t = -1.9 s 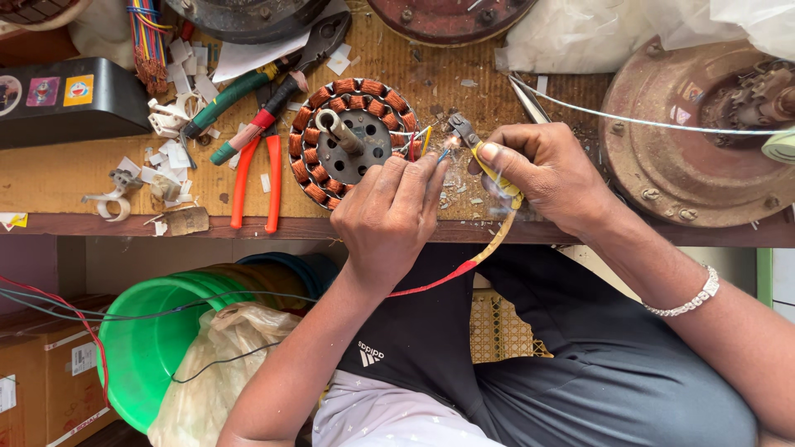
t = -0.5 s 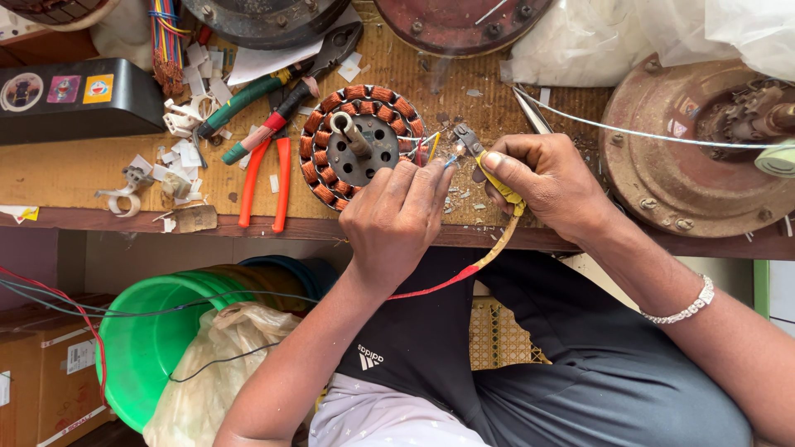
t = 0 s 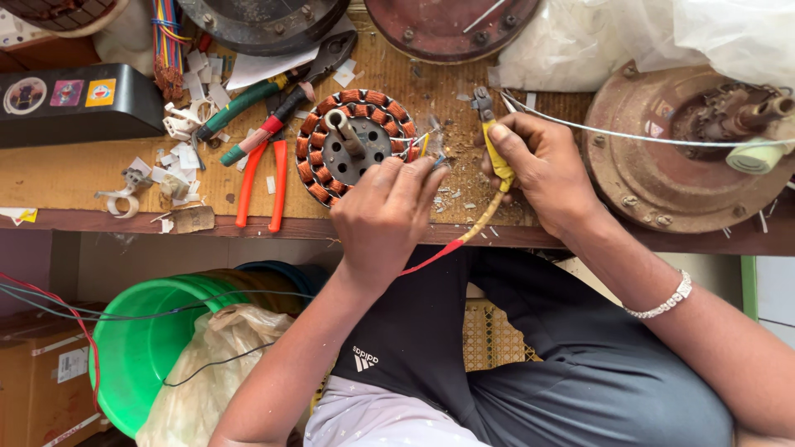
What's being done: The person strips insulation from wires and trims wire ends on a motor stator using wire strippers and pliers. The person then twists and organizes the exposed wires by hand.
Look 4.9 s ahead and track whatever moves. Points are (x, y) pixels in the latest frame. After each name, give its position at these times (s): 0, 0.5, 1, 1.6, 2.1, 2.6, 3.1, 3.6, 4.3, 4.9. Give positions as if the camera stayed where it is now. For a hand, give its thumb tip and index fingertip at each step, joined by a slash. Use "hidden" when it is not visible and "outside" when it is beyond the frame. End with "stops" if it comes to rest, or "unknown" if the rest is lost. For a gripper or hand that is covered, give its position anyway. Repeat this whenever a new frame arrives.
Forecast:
yellow-handled wire stripper with red cord: (491, 132) (477, 129) (455, 140) (455, 140) (455, 140) (455, 140) (455, 140) (455, 140) (495, 101) (474, 128)
thin black wire: (251, 351) (318, 324) (323, 323) (337, 310) (334, 306) (329, 311) (254, 332) (236, 343) (239, 332) (245, 323)
left hand: (445, 168)/(424, 156) (311, 196)/(306, 193) (325, 234)/(320, 231) (337, 249)/(333, 245) (332, 250)/(327, 246) (330, 245)/(325, 244) (389, 227)/(379, 222) (437, 172)/(418, 159) (439, 170)/(421, 158) (429, 156)/(414, 154)
right hand: (491, 128)/(482, 146) (468, 146)/(493, 130) (493, 128)/(490, 112) (447, 145)/(446, 123) (448, 138)/(455, 121) (461, 147)/(460, 121) (459, 141)/(461, 127) (470, 123)/(477, 125) (501, 128)/(482, 113) (475, 135)/(470, 138)

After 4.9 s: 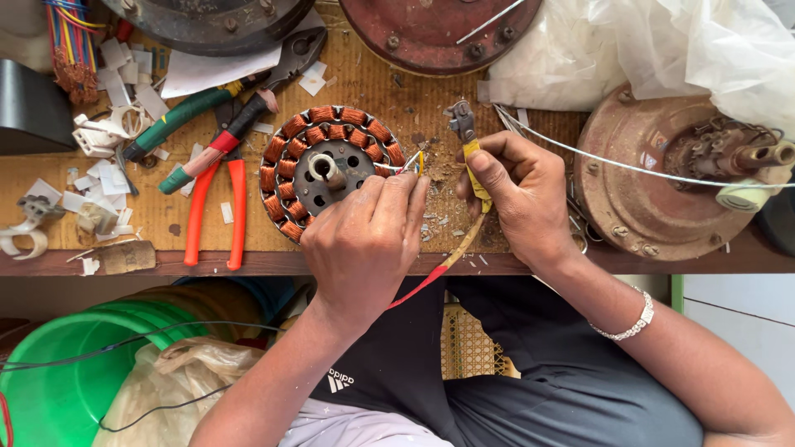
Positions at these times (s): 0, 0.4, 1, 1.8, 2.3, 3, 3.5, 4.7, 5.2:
yellow-handled wire stripper with red cord: (472, 151) (455, 156) (453, 158) (449, 159) stops
right hand: (469, 156)/(461, 156) (458, 158)/(449, 165) (457, 159)/(446, 170) (453, 160)/(444, 173) stops

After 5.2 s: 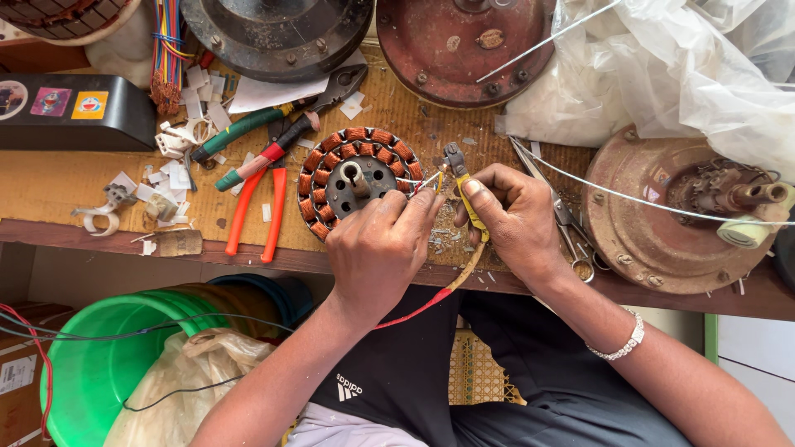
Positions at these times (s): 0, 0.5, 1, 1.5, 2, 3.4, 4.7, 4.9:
thin black wire: (234, 379) (232, 378) (265, 367) stops
left hand: (438, 203)/(426, 195) (440, 203)/(428, 195) (463, 375)/(456, 356) (475, 393)/(465, 387) (459, 406)/(458, 394) (453, 384)/(458, 372) stops
right hand: (468, 185)/(461, 197) (471, 181)/(465, 193) (469, 182)/(490, 178) (503, 163)/(506, 181) (516, 180)/(519, 195) (510, 182)/(508, 191) (486, 186)/(481, 170) (449, 185)/(440, 161)

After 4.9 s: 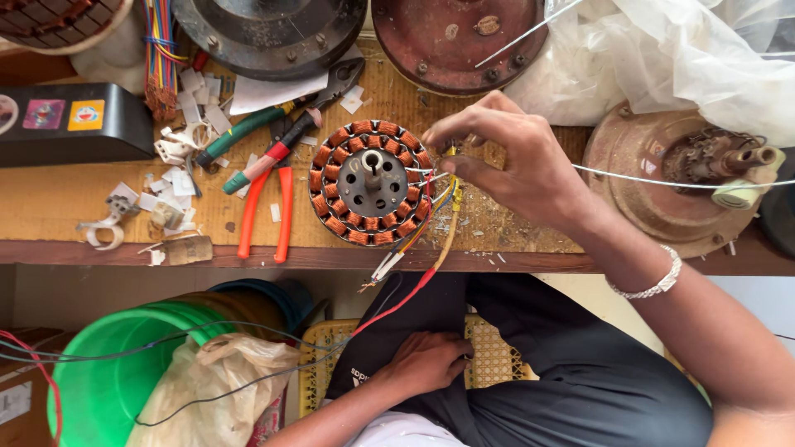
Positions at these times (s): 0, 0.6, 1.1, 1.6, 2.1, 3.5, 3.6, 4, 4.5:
right hand: (451, 168)/(440, 144) (444, 157)/(443, 140) (482, 163)/(472, 137) (462, 179)/(457, 90) (469, 182)/(474, 81) (467, 168)/(465, 140) (462, 168)/(461, 146) (462, 154)/(465, 145) (460, 173)/(462, 155)

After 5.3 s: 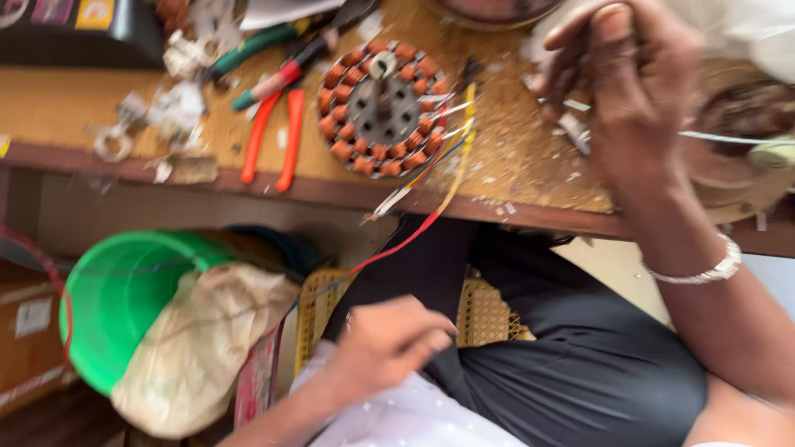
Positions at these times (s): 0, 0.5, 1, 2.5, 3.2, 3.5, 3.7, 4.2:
thin black wire: (248, 310) (248, 310) (248, 310) (248, 310) (237, 322) (267, 312) (190, 345) (208, 332)
left hand: (440, 341)/(442, 329) (353, 233)/(348, 203) (346, 220)/(348, 220) (295, 215)/(321, 221) (328, 211)/(343, 202) (315, 212)/(323, 184) (331, 205)/(325, 187) (330, 204)/(326, 204)
right hand: (614, 12)/(561, 56) (385, 223)/(376, 209) (371, 222)/(365, 205) (360, 206)/(362, 191) (369, 213)/(371, 196) (363, 189)/(367, 175) (357, 195)/(366, 181) (347, 195)/(355, 191)

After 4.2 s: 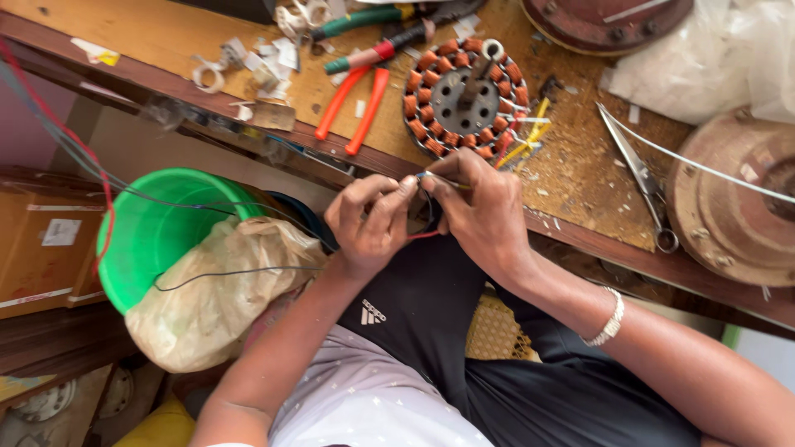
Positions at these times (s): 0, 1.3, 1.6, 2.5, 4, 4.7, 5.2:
copper-wound motor stator with lead wires: (466, 101) (466, 101) (466, 101) (466, 101) (466, 101) (468, 78) (469, 89)
thin black wire: (273, 268) (281, 269) (275, 264) (303, 280) (277, 253) stops
left hand: (408, 184)/(410, 181) (409, 196)/(412, 199) (400, 204)/(401, 210) (401, 201)/(405, 203) (392, 275)/(388, 261) (425, 100)/(406, 47) (421, 80)/(440, 50)
right hand: (427, 180)/(433, 179) (428, 184)/(441, 178) (421, 195)/(434, 191) (433, 209)/(438, 190) (447, 205)/(446, 188) (557, 98)/(550, 85) (587, 77)/(577, 72)

